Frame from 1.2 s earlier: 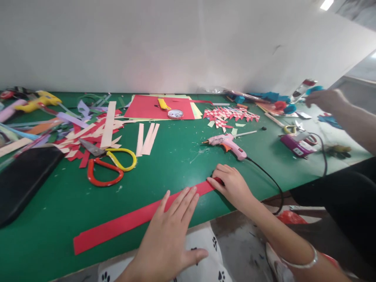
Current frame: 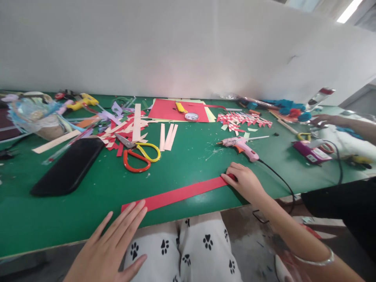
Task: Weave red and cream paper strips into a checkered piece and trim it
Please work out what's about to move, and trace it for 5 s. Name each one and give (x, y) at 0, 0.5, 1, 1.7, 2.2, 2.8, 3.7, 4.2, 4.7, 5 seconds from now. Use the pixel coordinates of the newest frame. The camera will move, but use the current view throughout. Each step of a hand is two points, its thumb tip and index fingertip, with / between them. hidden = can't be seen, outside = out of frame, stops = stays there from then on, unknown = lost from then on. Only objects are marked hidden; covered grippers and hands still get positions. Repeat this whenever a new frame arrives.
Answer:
left hand: (135, 256)/(138, 214) (139, 243)/(144, 205) (145, 205)/(141, 206) (138, 201)/(131, 211) (156, 232)/(160, 211) (149, 232)/(150, 211) (125, 232)/(127, 216) (197, 231)/(194, 196) (203, 229)/(197, 192) (197, 229)/(193, 191)
right hand: (214, 175)/(221, 183) (210, 176)/(212, 175) (158, 202)/(161, 201) (158, 197)/(163, 200) (157, 197)/(163, 200) (157, 198)/(163, 200) (190, 188)/(195, 187) (198, 183)/(203, 183) (206, 178)/(211, 180) (206, 177)/(210, 180)

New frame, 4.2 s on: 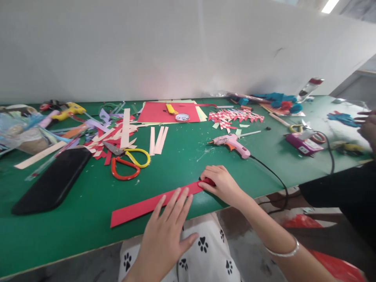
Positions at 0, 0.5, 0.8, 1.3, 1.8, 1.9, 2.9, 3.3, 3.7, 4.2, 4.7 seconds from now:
long red paper strip: (172, 197) (172, 197) (172, 197) (172, 196) (176, 193) (177, 193) (178, 193) (179, 190) (179, 189) (174, 203) (171, 202)
left hand: (189, 236)/(185, 199) (195, 234)/(188, 196) (190, 233)/(184, 194) (149, 253)/(150, 208) (139, 260)/(136, 215) (161, 260)/(163, 213) (174, 245)/(172, 199) (165, 241)/(163, 195) (156, 240)/(155, 195) (169, 207)/(171, 197) (158, 198)/(167, 192)
right hand: (190, 185)/(195, 185) (197, 179)/(203, 182) (198, 179)/(202, 181) (198, 179)/(203, 182) (197, 180)/(203, 182) (198, 180)/(202, 181) (169, 248)/(167, 194) (178, 237)/(174, 189) (202, 204)/(197, 175) (196, 218)/(192, 195) (196, 211)/(195, 206)

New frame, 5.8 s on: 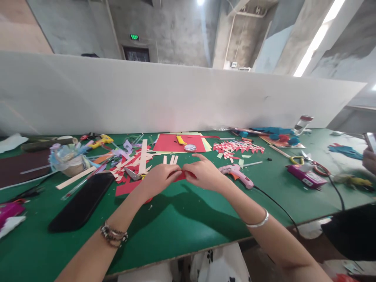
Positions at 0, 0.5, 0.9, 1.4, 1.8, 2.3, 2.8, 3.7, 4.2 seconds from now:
long red paper strip: (167, 179) (149, 174) (155, 178) (146, 184) (160, 181) (171, 188) (175, 201) (172, 203) (167, 208)
left hand: (172, 173)/(168, 183) (158, 168)/(154, 176) (167, 176)/(168, 179) (163, 178)/(158, 187) (133, 180)/(129, 187) (153, 192)/(157, 179) (171, 196)/(163, 208) (155, 202)/(152, 211) (170, 204)/(163, 212)
right hand: (179, 174)/(178, 179) (203, 158)/(201, 164) (170, 179)/(172, 183) (175, 179)/(183, 188) (186, 176)/(195, 184) (194, 184)/(200, 193) (177, 197)/(176, 202) (188, 199)/(184, 194) (179, 205)/(191, 215)

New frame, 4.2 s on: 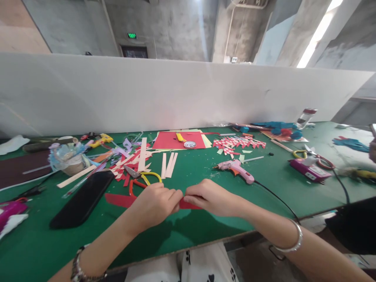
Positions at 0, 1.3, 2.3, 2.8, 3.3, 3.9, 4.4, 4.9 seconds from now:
long red paper strip: (164, 203) (181, 210) (145, 212) (166, 204) (171, 208) (171, 192) (188, 192) (186, 194)
left hand: (167, 199)/(162, 208) (173, 207)/(159, 233) (157, 205)/(160, 210) (136, 199)/(132, 212) (157, 221)/(160, 195) (111, 205)/(114, 195) (60, 208)/(54, 197) (64, 199)/(59, 190)
right hand: (177, 201)/(189, 209) (176, 210)/(179, 216) (174, 210)/(180, 214) (187, 200)/(198, 209) (182, 212)/(187, 215) (203, 186)/(214, 196) (203, 191)/(212, 201) (201, 195)/(208, 205)

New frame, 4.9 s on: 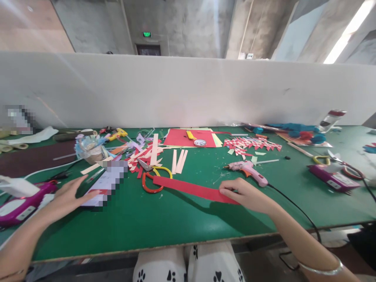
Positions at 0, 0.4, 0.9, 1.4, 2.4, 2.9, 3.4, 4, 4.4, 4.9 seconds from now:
long red paper strip: (197, 190) (194, 205) (188, 198) (194, 210) (185, 208) (211, 180) (185, 193) (167, 190) (191, 211) (182, 203)
left hand: (85, 185)/(80, 176) (185, 209)/(185, 207) (165, 199)/(161, 207) (184, 205)/(176, 219) (181, 205)/(175, 214) (129, 190)/(126, 198) (167, 172)/(180, 175) (162, 160)/(168, 168) (184, 184)/(186, 189) (184, 159)/(187, 169)
right hand: (212, 192)/(219, 203) (189, 204)/(192, 211) (217, 188)/(224, 199) (196, 206)/(199, 212) (185, 206)/(194, 215) (218, 183)/(228, 195) (183, 193)/(190, 208) (199, 200)/(204, 208) (177, 156)/(188, 158) (187, 133)/(187, 143)

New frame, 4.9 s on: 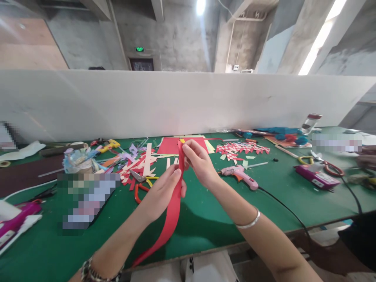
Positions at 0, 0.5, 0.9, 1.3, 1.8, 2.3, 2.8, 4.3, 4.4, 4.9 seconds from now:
long red paper strip: (173, 213) (189, 218) (194, 215) (192, 224) (196, 218) (197, 222) (180, 227) (177, 228) (178, 228) (181, 230)
left hand: (173, 169)/(178, 178) (178, 172)/(176, 175) (180, 176)/(176, 179) (177, 176)/(176, 179) (178, 177)/(176, 180) (178, 178)/(178, 181) (172, 176)/(176, 185) (168, 173)/(167, 182) (166, 172)/(164, 183) (168, 174)/(167, 184)
right hand: (175, 144)/(177, 153) (175, 154)/(177, 159) (171, 162)/(177, 166) (174, 164)/(176, 167) (174, 165)/(177, 168) (173, 167)/(176, 173) (173, 169)/(176, 178) (168, 175)/(174, 186) stops

